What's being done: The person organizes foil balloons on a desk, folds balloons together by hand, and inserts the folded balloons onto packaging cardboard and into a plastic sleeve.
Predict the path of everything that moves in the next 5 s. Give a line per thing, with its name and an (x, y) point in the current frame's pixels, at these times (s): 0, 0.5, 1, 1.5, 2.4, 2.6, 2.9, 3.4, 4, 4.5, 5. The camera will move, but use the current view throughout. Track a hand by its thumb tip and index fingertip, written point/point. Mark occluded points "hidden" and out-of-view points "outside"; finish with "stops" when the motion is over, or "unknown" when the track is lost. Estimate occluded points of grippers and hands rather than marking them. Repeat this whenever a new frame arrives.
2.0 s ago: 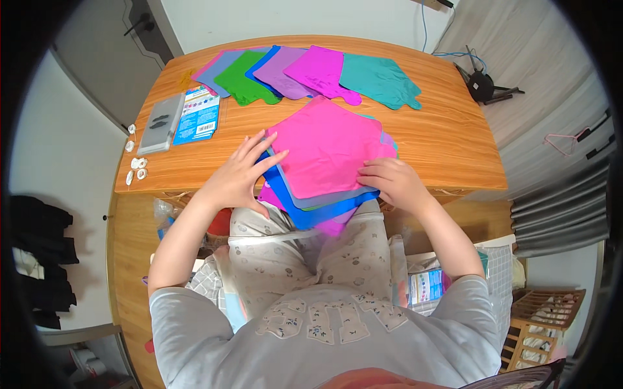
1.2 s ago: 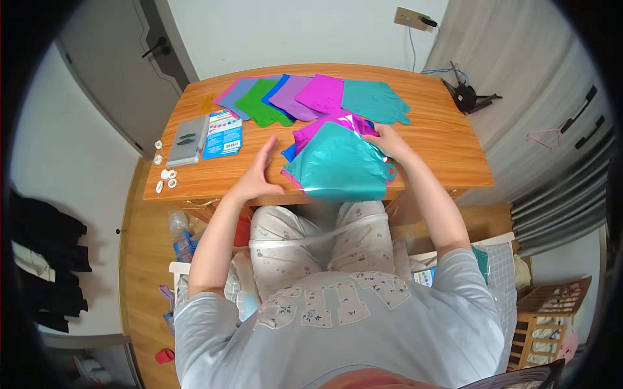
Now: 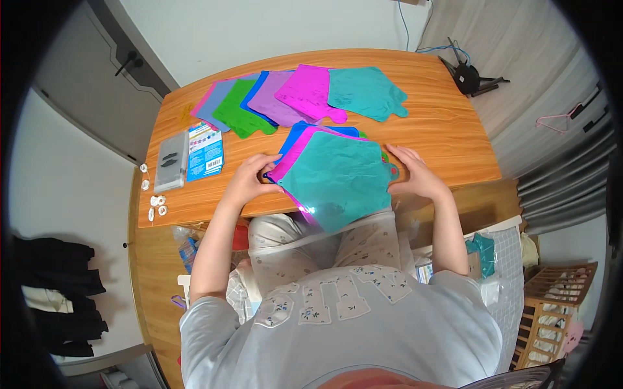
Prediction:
stack of foil balloons with teal and pink outer faces: (333, 175) (330, 167) (328, 170) (320, 173) (318, 174) (319, 172) (320, 172) (330, 194) (322, 192) (314, 175) (315, 176)
left hand: (283, 195)/(278, 157) (287, 192)/(284, 141) (291, 196)/(287, 141) (273, 191)/(271, 156) (296, 226)/(295, 217) (306, 206)/(319, 210) (309, 203)/(318, 210) (308, 222)/(315, 227) (305, 221)/(309, 222) (267, 186)/(262, 168) (262, 183)/(263, 171)
right hand: (391, 187)/(387, 147) (383, 174)/(376, 140) (380, 178)/(372, 140) (376, 182)/(368, 152) (370, 177)/(363, 151) (371, 176)/(365, 150) (373, 178)/(367, 155) (374, 215)/(379, 194) (369, 212)/(369, 190) (367, 182)/(362, 163) (367, 181)/(360, 151)

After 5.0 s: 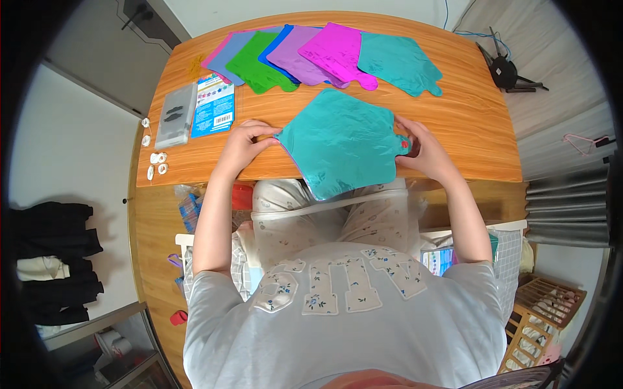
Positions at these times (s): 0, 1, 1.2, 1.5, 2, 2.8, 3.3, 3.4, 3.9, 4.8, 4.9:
stack of foil balloons with teal and pink outer faces: (342, 143) (340, 139) (340, 136) (341, 137) (334, 144) (346, 163) (349, 163) (349, 162) (347, 142) stops
left hand: (277, 143)/(280, 130) (277, 138)/(281, 127) (278, 135)/(280, 122) (286, 168)/(290, 158) (316, 175)/(331, 180) (319, 189)/(321, 196) (320, 188)/(324, 195) (321, 187)/(325, 196) (285, 140)/(281, 132) (287, 136)/(289, 129) (286, 138)/(288, 130)
right hand: (400, 158)/(397, 122) (397, 155)/(393, 123) (397, 153)/(391, 119) (399, 155)/(395, 119) (395, 162)/(390, 126) (401, 202)/(406, 172) (397, 197)/(403, 173) (398, 194)/(404, 170) (405, 161)/(403, 137) (407, 158)/(405, 126) (406, 160)/(404, 127)

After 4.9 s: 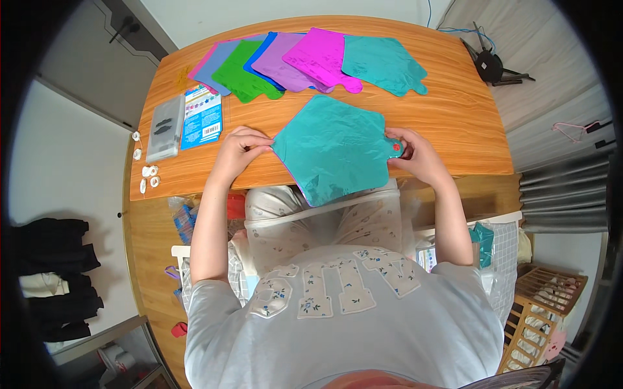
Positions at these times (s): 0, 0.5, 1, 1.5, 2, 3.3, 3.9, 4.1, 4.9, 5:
stack of foil balloons with teal and pink outer faces: (334, 149) (326, 150) (324, 144) (324, 141) (324, 141) (330, 141) (315, 148) (315, 150) (316, 143) (318, 143)
left hand: (269, 150)/(271, 142) (304, 209)/(312, 191) (305, 176)/(303, 170) (305, 154)/(298, 155) (334, 187)/(331, 158) (341, 192)/(345, 166) (329, 195)/(334, 177) (330, 204)/(333, 183) (333, 204)/(335, 178) (334, 204)/(336, 178)
right hand: (392, 164)/(388, 131) (377, 171)/(369, 162) (365, 170)/(359, 159) (362, 159)/(358, 150) (362, 159)/(357, 151) (383, 180)/(378, 162) (322, 119)/(325, 100) (316, 120)/(320, 105) (315, 106)/(320, 104) (319, 112)/(323, 108)

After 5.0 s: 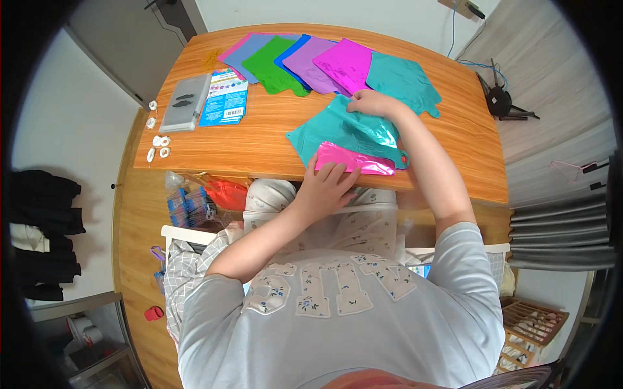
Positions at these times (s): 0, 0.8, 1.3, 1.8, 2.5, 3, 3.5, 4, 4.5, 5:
stack of foil balloons with teal and pink outer faces: (346, 137) (348, 136) (348, 144) (351, 145) (356, 144) (352, 144) (354, 141) (361, 139) (366, 134) (378, 135)
left hand: (352, 195)/(360, 170) (353, 194)/(363, 169) (355, 192)/(364, 169) (358, 194)/(362, 169) (343, 179)/(347, 160) (342, 180)/(346, 160) (344, 174)/(347, 156) (356, 146)/(363, 124) (359, 143)/(363, 120) (370, 142)/(373, 120)
right hand: (350, 110)/(353, 108) (358, 104)/(356, 101) (372, 131)/(368, 122) (368, 164)/(360, 155) (367, 159)/(364, 153) (365, 161)/(362, 155) (364, 161)/(361, 153) (366, 161)/(363, 151) (372, 155)/(369, 145) (389, 133)/(389, 122)

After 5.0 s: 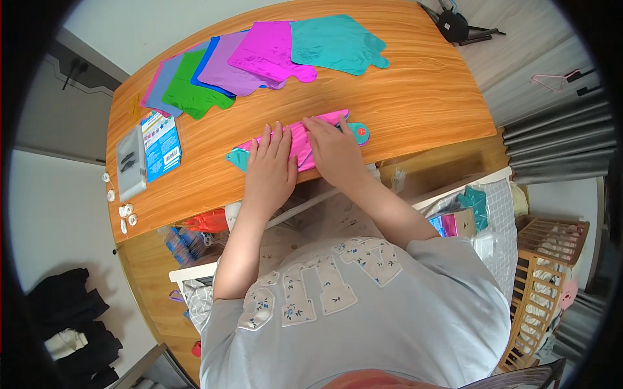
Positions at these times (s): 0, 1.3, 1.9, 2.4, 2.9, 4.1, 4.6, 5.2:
stack of foil balloons with teal and pink outer faces: (299, 144) (289, 161) (291, 188) (300, 202) (299, 200) (293, 206) (289, 188) (287, 191)
left hand: (292, 156)/(286, 129) (281, 185)/(273, 155) (269, 206)/(281, 184) (281, 217)/(295, 201) (278, 215)/(287, 205) (271, 217)/(276, 211) (276, 219)/(275, 215) (275, 211)/(277, 202)
right hand: (311, 136)/(307, 121) (298, 202)/(286, 183) (317, 196)/(309, 194) (326, 202)/(316, 196) (326, 202)/(317, 193) (319, 215)/(308, 213) (318, 209)/(311, 204) (311, 206)/(306, 204)

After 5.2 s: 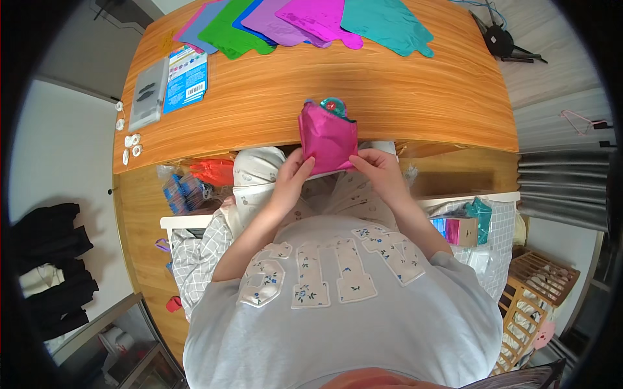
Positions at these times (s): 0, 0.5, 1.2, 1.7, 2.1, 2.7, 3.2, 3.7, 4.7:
stack of foil balloons with teal and pink outer faces: (328, 138) (318, 144) (338, 122) (334, 114) (325, 114) (309, 118) (324, 104) (317, 107) (332, 113)
left hand: (308, 156)/(311, 148) (297, 142)/(319, 143) (289, 149)/(293, 128) (314, 155)/(321, 136) (305, 157)/(312, 142) (297, 166)/(307, 147) (299, 167)/(313, 147) (296, 169)/(310, 148) (308, 145)/(311, 136)
right hand: (352, 158)/(346, 156) (346, 167)/(345, 164) (347, 148)/(351, 141) (337, 145)/(337, 125) (341, 124)/(324, 94) (324, 136)/(298, 84) (322, 69)/(316, 46) (314, 55)/(308, 51) (331, 139)/(326, 132)

